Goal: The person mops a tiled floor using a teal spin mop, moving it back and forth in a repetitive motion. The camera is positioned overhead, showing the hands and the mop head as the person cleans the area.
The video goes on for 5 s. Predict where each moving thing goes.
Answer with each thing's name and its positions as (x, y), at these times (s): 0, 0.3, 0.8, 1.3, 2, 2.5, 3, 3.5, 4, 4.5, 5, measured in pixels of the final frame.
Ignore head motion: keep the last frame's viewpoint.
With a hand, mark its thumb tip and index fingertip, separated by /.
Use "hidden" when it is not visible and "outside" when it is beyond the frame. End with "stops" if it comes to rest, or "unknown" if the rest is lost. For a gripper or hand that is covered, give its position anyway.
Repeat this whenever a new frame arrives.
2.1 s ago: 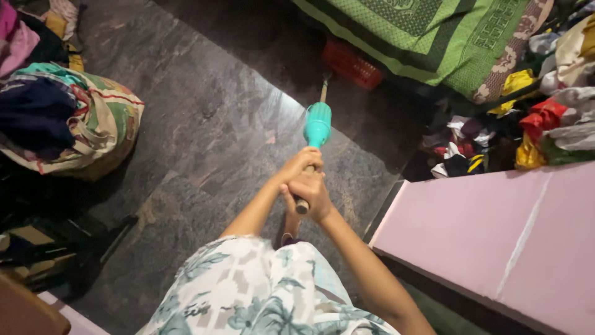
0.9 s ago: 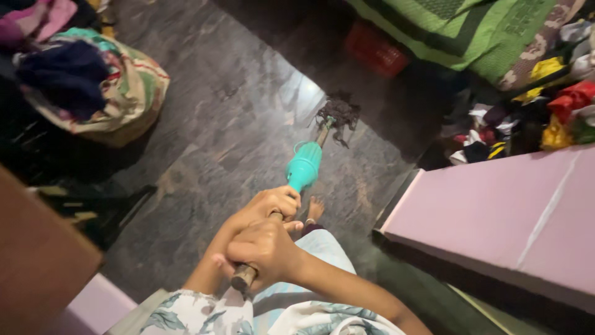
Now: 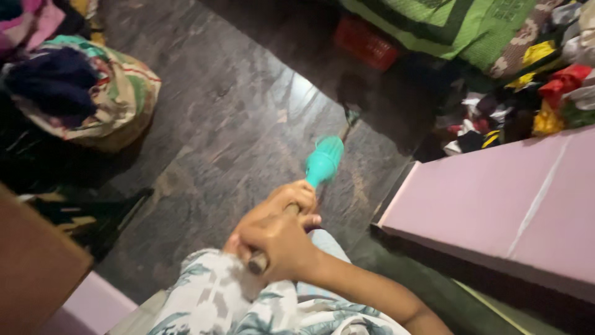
mop with teal wringer and wooden handle: (323, 162) (291, 254) (329, 191) (386, 128) (313, 176) (140, 250) (156, 239) (187, 170) (140, 222) (158, 317) (157, 219)
left hand: (310, 229)/(304, 217) (281, 317)/(266, 302) (296, 223)/(289, 213) (372, 167)/(364, 160) (319, 216)/(310, 212) (219, 268)/(209, 277) (280, 218)/(269, 225) (284, 161)/(282, 148) (215, 206)/(215, 214) (257, 286)/(254, 299) (235, 224)/(233, 235)
right hand: (247, 259)/(255, 252) outside (215, 252)/(227, 243) (316, 161)/(328, 168) (237, 244)/(263, 241) outside (250, 316)/(289, 287) (296, 144)/(303, 152) (200, 269)/(221, 258) outside (220, 311)/(237, 299)

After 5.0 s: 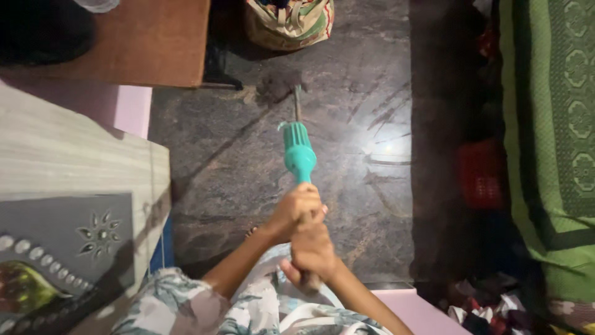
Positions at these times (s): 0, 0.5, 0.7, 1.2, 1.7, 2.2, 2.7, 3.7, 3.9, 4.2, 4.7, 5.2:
mop with teal wringer and wooden handle: (298, 155) (310, 143) (301, 183) (294, 198) (346, 107) (374, 119) (365, 121) (398, 24) (397, 26) (389, 62) (386, 70) (401, 5)
left hand: (324, 210)/(313, 215) (338, 192)/(329, 192) (341, 239)/(326, 237) (328, 260)/(309, 257) (352, 163)/(341, 162) (399, 194)/(387, 190) (395, 199)/(381, 198) (398, 80)/(391, 76) (394, 86)/(386, 82) (389, 135)/(393, 131) (394, 144)/(390, 143) (397, 75)/(397, 76)
right hand: (285, 260)/(304, 266) (308, 221)/(323, 233) (303, 281)/(318, 297) (265, 319)/(292, 328) (323, 174)/(338, 185) (409, 192)/(410, 209) (398, 214)/(397, 220) (384, 72)/(393, 81) (385, 66)/(392, 78) (402, 118)/(402, 129) (400, 126)/(399, 141) (396, 57)/(404, 68)

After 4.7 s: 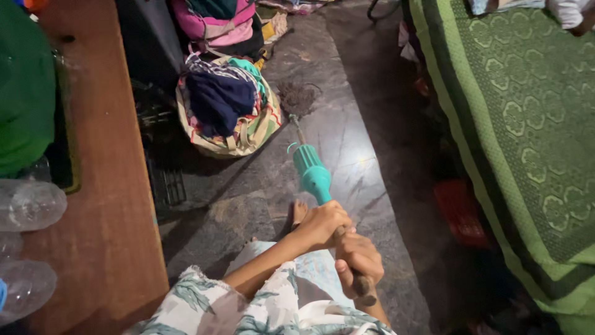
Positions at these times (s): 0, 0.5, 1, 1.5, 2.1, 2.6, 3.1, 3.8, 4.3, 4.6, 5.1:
mop with teal wringer and wooden handle: (314, 175) (316, 90) (325, 101) (349, 155) (336, 112) (332, 83) (318, 165) (342, 54) (364, 27) (357, 69) (327, 125)
left hand: (350, 233)/(347, 231) (337, 146)/(337, 147) (364, 157)/(358, 159) (397, 243)/(407, 230) (375, 173)/(371, 171) (356, 141)/(357, 141) (364, 229)/(349, 231) (365, 111)/(354, 116) (371, 74)/(367, 70) (370, 127)/(369, 124) (352, 199)/(343, 199)
right hand: (336, 258)/(343, 265) (323, 150)/(334, 157) (354, 159)/(362, 170) (468, 250)/(449, 265) (400, 179)/(391, 189) (368, 127)/(371, 144) (354, 266)/(363, 274) (343, 106)/(356, 118) (357, 68)/(368, 75) (361, 115)/(369, 126) (333, 212)/(342, 219)

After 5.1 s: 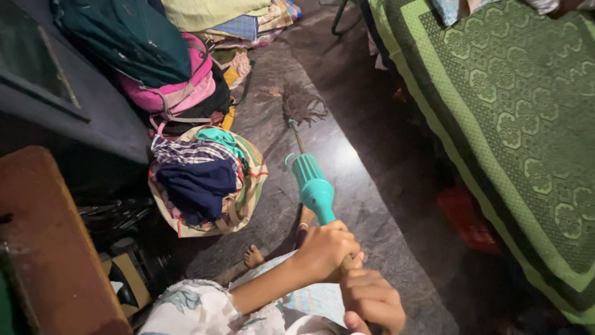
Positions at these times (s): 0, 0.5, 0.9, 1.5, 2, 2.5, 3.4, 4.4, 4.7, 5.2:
mop with teal wringer and wooden handle: (315, 190) (333, 125) (332, 61) (343, 150) (324, 167) (343, 81) (354, 149) (385, 112) (386, 93) (369, 156)
left hand: (360, 258)/(350, 259) (372, 190)/(370, 187) (363, 115)/(361, 112) (378, 220)/(374, 218) (361, 243)/(359, 238) (353, 140)/(353, 140) (370, 221)/(374, 218) (397, 168)/(388, 168) (392, 139)/(383, 138) (380, 214)/(374, 214)
right hand: (345, 318)/(356, 312) (383, 178)/(380, 192) (364, 97)/(364, 109) (368, 225)/(377, 237) (354, 264)/(363, 262) (338, 131)/(349, 139) (363, 214)/(373, 223) (385, 161)/(398, 177) (367, 139)/(376, 144) (366, 215)/(378, 227)

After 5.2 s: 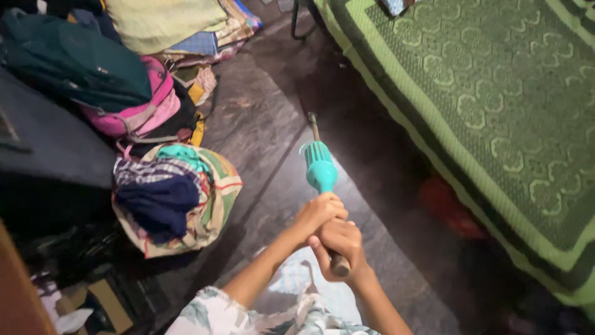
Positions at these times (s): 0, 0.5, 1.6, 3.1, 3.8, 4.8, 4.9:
mop with teal wringer and wooden handle: (320, 169) (305, 221) (342, 134) (370, 150) (333, 305) (355, 185) (358, 171)
left hand: (341, 225)/(336, 225) (343, 281)/(338, 277) (358, 188)/(348, 188) (370, 189)/(363, 176) outside (351, 241)/(353, 227) (364, 222)/(356, 215)
right hand: (312, 238)/(326, 249) (307, 333)/(330, 330) (335, 196)/(346, 202) (326, 192)/(341, 204) outside (330, 243)/(345, 257) (340, 225)/(354, 238)

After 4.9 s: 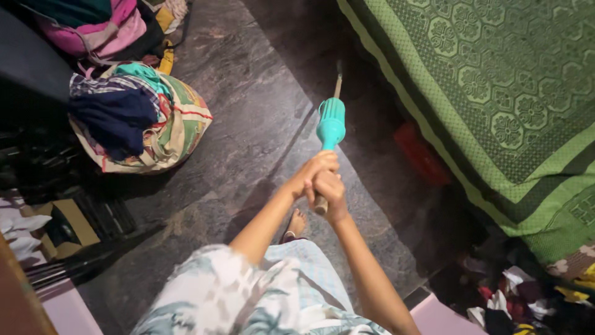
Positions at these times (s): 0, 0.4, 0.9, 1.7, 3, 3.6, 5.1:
mop with teal wringer and wooden handle: (331, 126) (324, 155) outside (323, 175) (256, 317) (282, 155) (270, 244)
left hand: (337, 180)/(329, 173) (330, 207)/(320, 203) outside (323, 234)/(316, 224) outside (324, 207)/(327, 202) (336, 301)/(333, 294)
right hand: (307, 180)/(319, 193) (289, 218)/(304, 229) outside (276, 245)/(291, 251) outside (309, 225)/(311, 228) outside

